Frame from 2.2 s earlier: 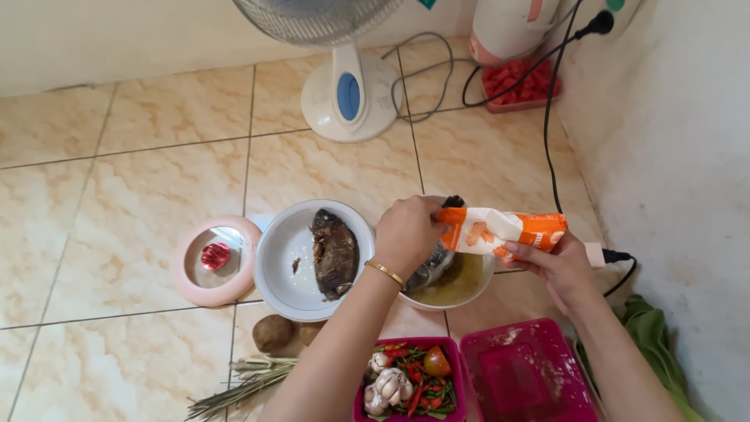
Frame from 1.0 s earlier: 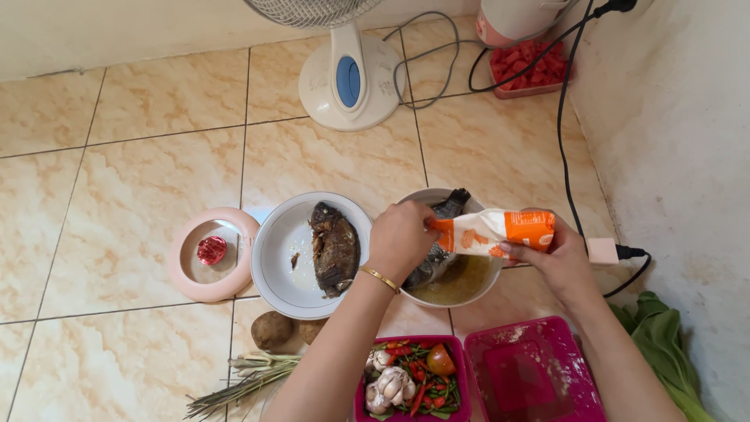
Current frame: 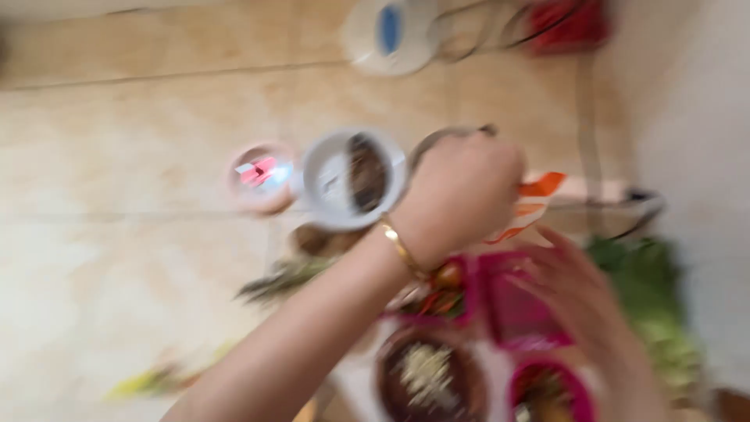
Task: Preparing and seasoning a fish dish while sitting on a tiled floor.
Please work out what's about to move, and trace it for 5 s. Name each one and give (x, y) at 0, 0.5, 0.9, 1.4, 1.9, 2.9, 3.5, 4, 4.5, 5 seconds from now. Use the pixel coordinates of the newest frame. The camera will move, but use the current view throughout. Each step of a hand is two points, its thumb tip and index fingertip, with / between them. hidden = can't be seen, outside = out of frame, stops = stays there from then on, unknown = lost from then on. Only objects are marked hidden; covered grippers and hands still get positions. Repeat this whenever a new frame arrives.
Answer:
orange and white flour packet: (530, 205) (337, 377) stops
large metal spoon: hidden outside (509, 333) (489, 184) (481, 171) (478, 178) (462, 189) (455, 158) (483, 172) (464, 154)
left hand: (504, 194)/(493, 193) (312, 385)/(319, 378) (307, 407)/(312, 391) (381, 268)/(386, 260) (398, 223)/(402, 218) (401, 212)/(404, 207) (402, 214)/(404, 209) (406, 220)/(408, 214) stops
right hand: (547, 276)/(539, 240) outside unknown

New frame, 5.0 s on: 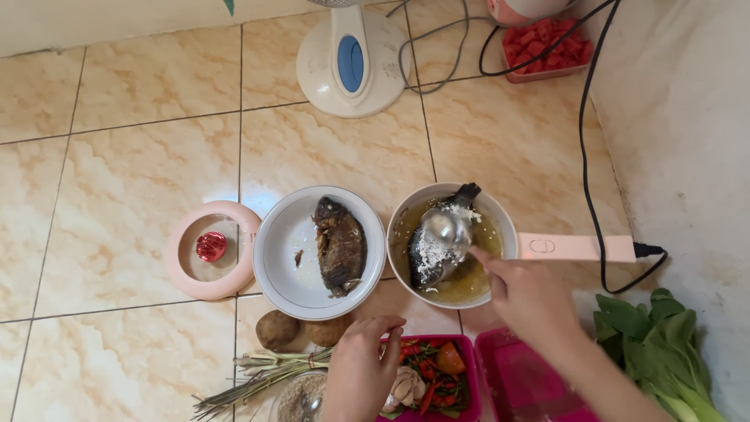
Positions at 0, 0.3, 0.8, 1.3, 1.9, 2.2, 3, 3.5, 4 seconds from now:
large metal spoon: (455, 236) (466, 220) (433, 232) (456, 242) (481, 250) (458, 262) outside outside outside
left hand: (398, 333)/(398, 323) (399, 335)/(401, 322) (400, 333)/(402, 322) (401, 335)/(403, 324) (400, 336)/(403, 324) (405, 346)/(406, 336) outside outside outside
right hand: (496, 276)/(475, 251) (507, 248)/(486, 231) (475, 265)/(458, 251) (506, 279)/(477, 257) (524, 292)/(500, 257) (472, 319)/(470, 276) outside outside outside

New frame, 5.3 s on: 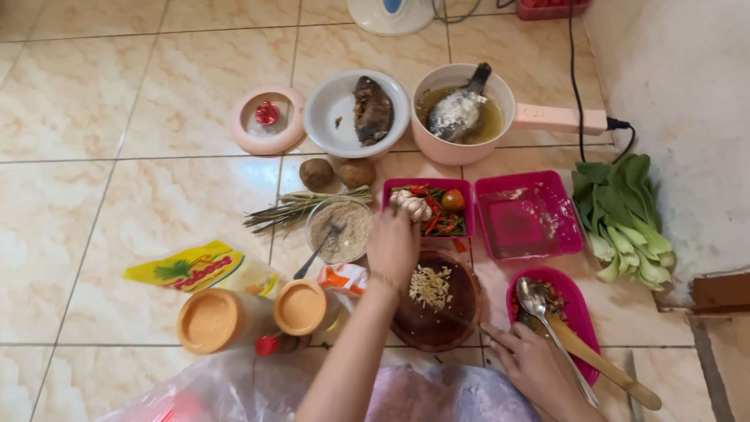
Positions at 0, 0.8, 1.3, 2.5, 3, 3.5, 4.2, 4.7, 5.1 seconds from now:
dark-handled kitchen knife: (466, 324) (445, 207) (448, 188) (445, 202) (493, 214) (485, 225) (192, 418) outside (156, 420)
garlic bulb: (415, 209) (421, 239) (424, 221) (422, 228) (437, 246) (387, 204) stops
garlic clove: hidden hidden hidden hidden (467, 231) (467, 248) (223, 417) outside outside
left hand: (418, 226)/(409, 220) (429, 247)/(426, 223) (438, 225)/(424, 215) (418, 217)/(431, 231) (418, 222)/(435, 243) (462, 244)/(464, 236) (226, 420)/(240, 398) outside outside
right hand: (494, 349)/(483, 325) (434, 235)/(437, 229) (436, 210)/(438, 209) (430, 233)/(437, 224) (476, 226)/(460, 237) (482, 250)/(465, 251) outside outside outside

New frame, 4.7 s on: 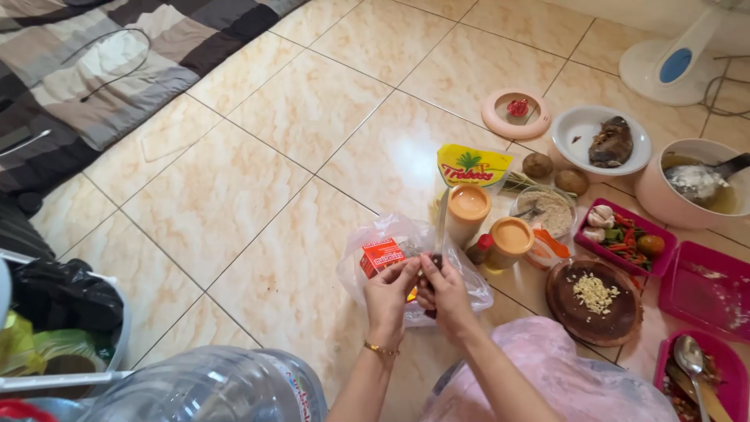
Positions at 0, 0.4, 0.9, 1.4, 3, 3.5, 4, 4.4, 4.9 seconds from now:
dark-handled kitchen knife: (441, 237) (446, 235) (439, 232) (411, 232) (457, 267) (473, 232) (487, 202) (377, 196) hidden
right hand: (427, 260)/(422, 264) (429, 259)/(423, 269) (426, 253)/(421, 259) (422, 257)/(412, 255) (475, 292)/(490, 257) outside outside (614, 150)/(611, 145) (518, 116)/(513, 112)

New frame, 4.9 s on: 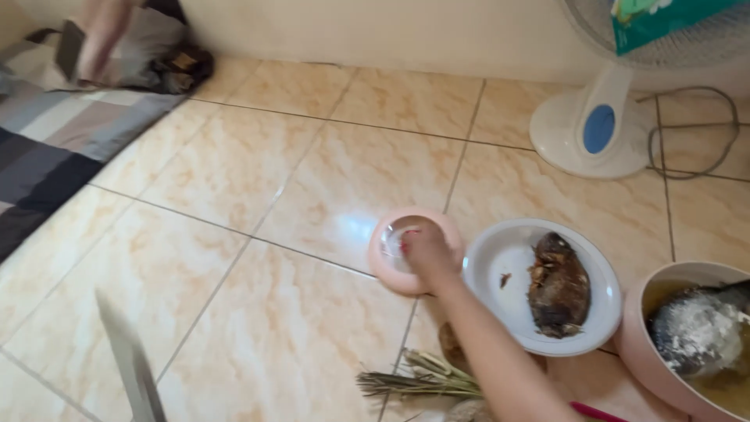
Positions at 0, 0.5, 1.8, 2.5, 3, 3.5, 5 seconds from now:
dark-handled kitchen knife: hidden hidden (664, 311) outside outside outside outside
pink pot lid with red knob: (414, 250) (480, 129) (660, 282) stops
right hand: (410, 245)/(404, 236) (507, 147)/(508, 130) (710, 358)/(732, 291) outside outside outside outside

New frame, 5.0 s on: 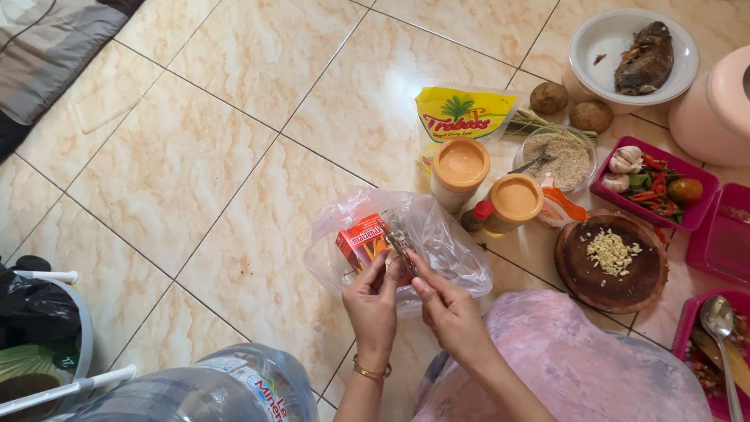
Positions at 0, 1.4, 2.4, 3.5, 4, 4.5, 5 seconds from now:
dark-handled kitchen knife: (402, 252) (404, 255) (417, 243) (414, 238) (424, 246) (429, 248) (446, 246)
garlic clove: (393, 259) (400, 251) (410, 254) (403, 270) (405, 265) (406, 268) (427, 263)
left hand: (395, 262)/(390, 246) (394, 263)/(400, 246) (401, 256)/(407, 243) (394, 275)/(401, 257) (402, 273)/(401, 254) (391, 273)/(399, 258) (379, 258)/(385, 273)
right hand: (417, 285)/(410, 254) (424, 286)/(412, 255) (435, 275)/(421, 253) (428, 266)/(418, 245) (412, 274)/(410, 267) (428, 263)/(426, 284) (443, 259)/(429, 272)

